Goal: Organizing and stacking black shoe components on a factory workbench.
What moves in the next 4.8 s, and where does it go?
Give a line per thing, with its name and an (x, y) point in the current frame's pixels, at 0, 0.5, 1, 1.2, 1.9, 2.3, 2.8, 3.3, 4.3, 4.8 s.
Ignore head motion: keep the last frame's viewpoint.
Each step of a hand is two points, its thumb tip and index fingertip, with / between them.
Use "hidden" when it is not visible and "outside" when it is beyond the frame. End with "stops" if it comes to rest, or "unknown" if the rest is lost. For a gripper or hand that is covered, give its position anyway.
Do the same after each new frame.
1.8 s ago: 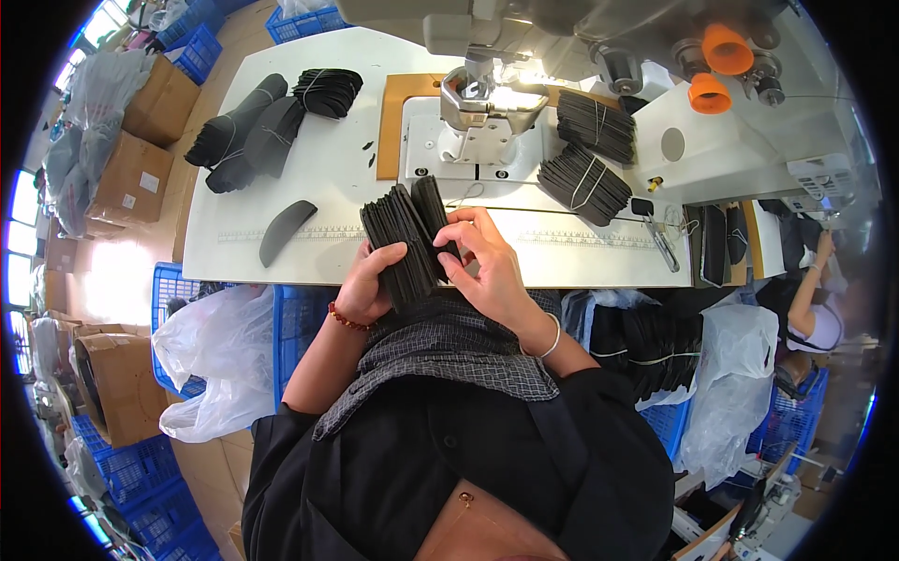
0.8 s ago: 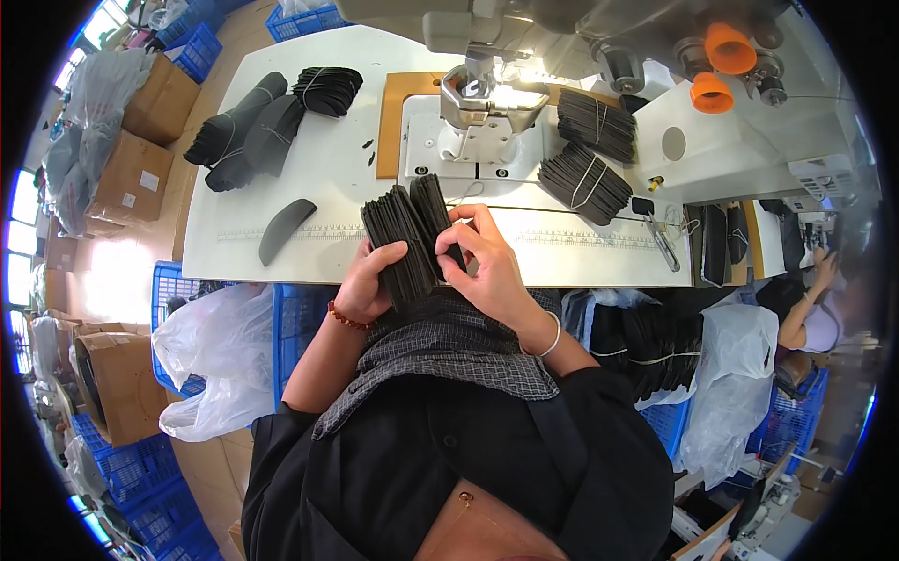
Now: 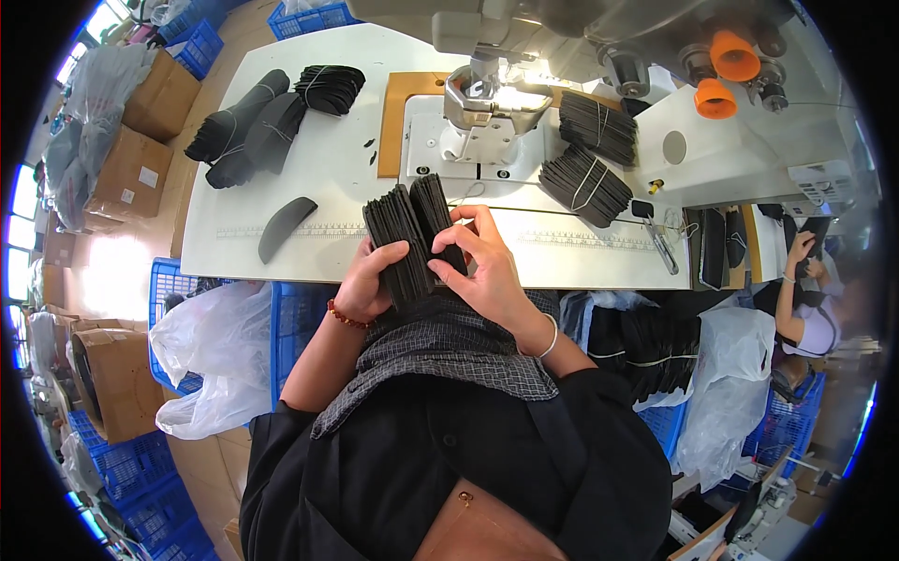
left hand: (401, 240)/(417, 220) (400, 242)/(417, 221) (403, 243)/(416, 221) (404, 245)/(418, 221) (406, 242)/(419, 219) (417, 245)/(417, 219) (412, 229)/(416, 222) (418, 249)/(407, 228) (410, 245)/(409, 233) (411, 245)/(409, 231)
right hand: (441, 263)/(440, 248) (439, 264)/(436, 252) (438, 267)/(439, 254) (437, 267)/(438, 254) (433, 265)/(436, 251) (442, 257)/(441, 219) (506, 234)/(506, 201) (417, 279)/(429, 227) (437, 252)/(428, 231) (431, 263)/(423, 244)

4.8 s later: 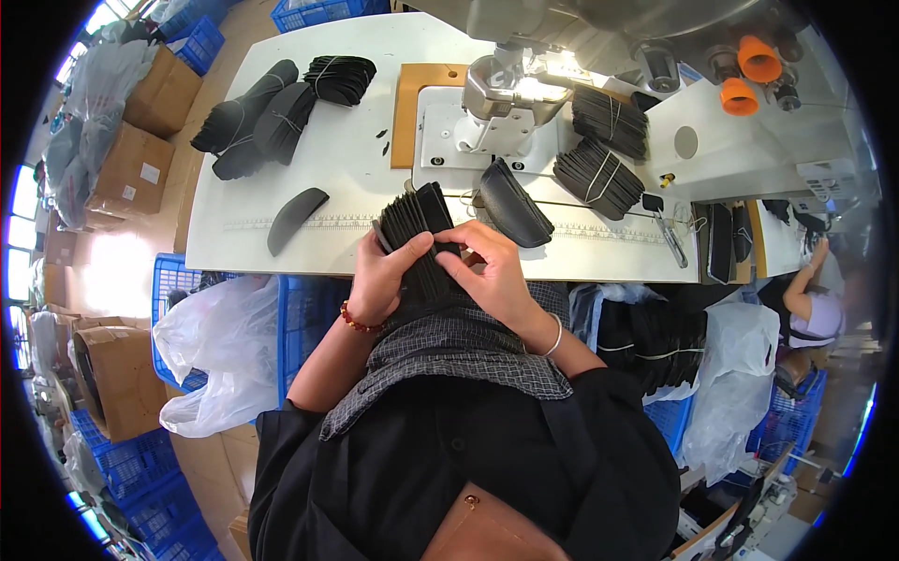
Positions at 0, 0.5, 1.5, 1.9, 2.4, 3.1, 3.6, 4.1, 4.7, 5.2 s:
right hand: (447, 255)/(439, 235) (456, 248)/(444, 232) (445, 261)/(440, 247) (444, 258)/(440, 239) (442, 261)/(441, 247) (440, 266)/(436, 254) (438, 268)/(435, 254) (435, 266)/(433, 252) (435, 269)/(433, 253) (432, 274)/(434, 258)

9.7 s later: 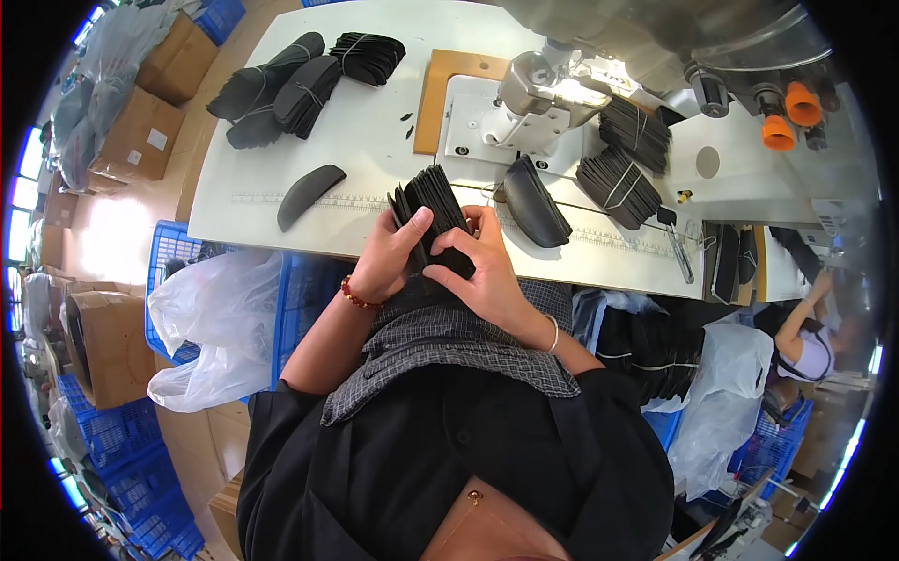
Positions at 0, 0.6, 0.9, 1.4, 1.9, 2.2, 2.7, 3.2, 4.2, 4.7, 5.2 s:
thick stack of black curved shoe pieces: (433, 217) (436, 219) (433, 219) (432, 217) (433, 218) (433, 219) (433, 217) (423, 212) (427, 212) (432, 199) (427, 194)
left hand: (424, 207)/(439, 203) (428, 211)/(435, 203) (428, 209)/(436, 201) (426, 208)/(435, 202) (427, 208)/(437, 203) (428, 210)/(437, 205) (427, 211)/(436, 203) (414, 207)/(429, 201) (412, 203)/(426, 193) (387, 211)/(375, 178) (316, 205)/(303, 170)
right hand: (434, 268)/(439, 251) (435, 270)/(440, 252) (443, 264)/(445, 249) (431, 272)/(441, 252) (433, 270)/(438, 254) (432, 271)/(439, 251) (436, 266)/(439, 245) (430, 264)/(436, 230) (432, 260)/(444, 219) (445, 238)/(451, 201) (438, 233)/(446, 196)

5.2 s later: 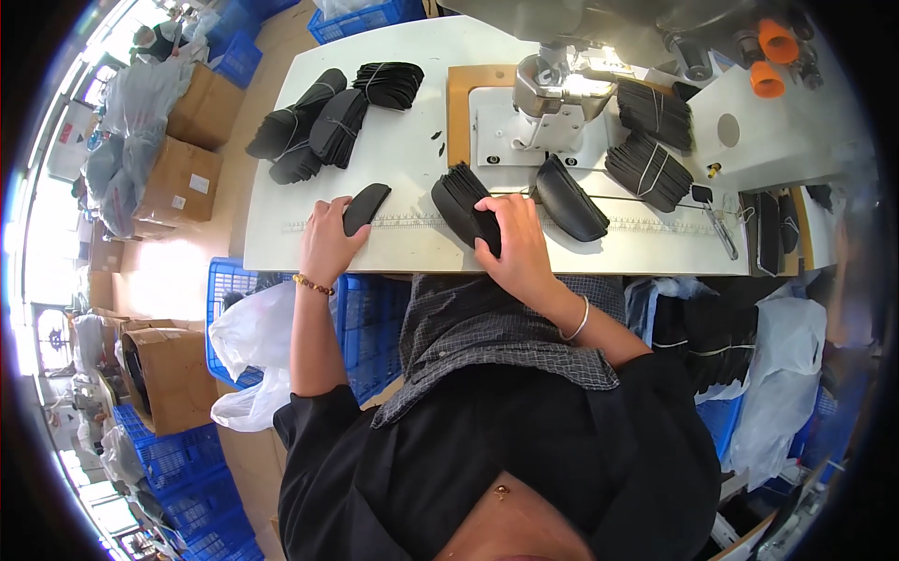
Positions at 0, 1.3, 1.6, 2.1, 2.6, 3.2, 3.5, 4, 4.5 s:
thin bunch of black half-moon pieces: (362, 209) (432, 221) (427, 216) (428, 215) (429, 217) (422, 217) (416, 226) (451, 229) (466, 226)
left hand: (363, 229)/(346, 198) (428, 225)/(441, 209) (431, 228)/(440, 209) (433, 229)/(441, 211) (432, 227)/(441, 211) (430, 227)/(432, 210) (436, 230)/(436, 212) (424, 216)/(424, 188) (434, 217)/(428, 209)
right hand: (481, 242)/(483, 205) (467, 240)/(479, 195) (451, 249)/(454, 229) (454, 243)/(448, 225) (458, 240)/(447, 224) (437, 259)/(433, 220) (454, 249)/(445, 230) (476, 247)/(475, 240) (496, 228)/(502, 222)

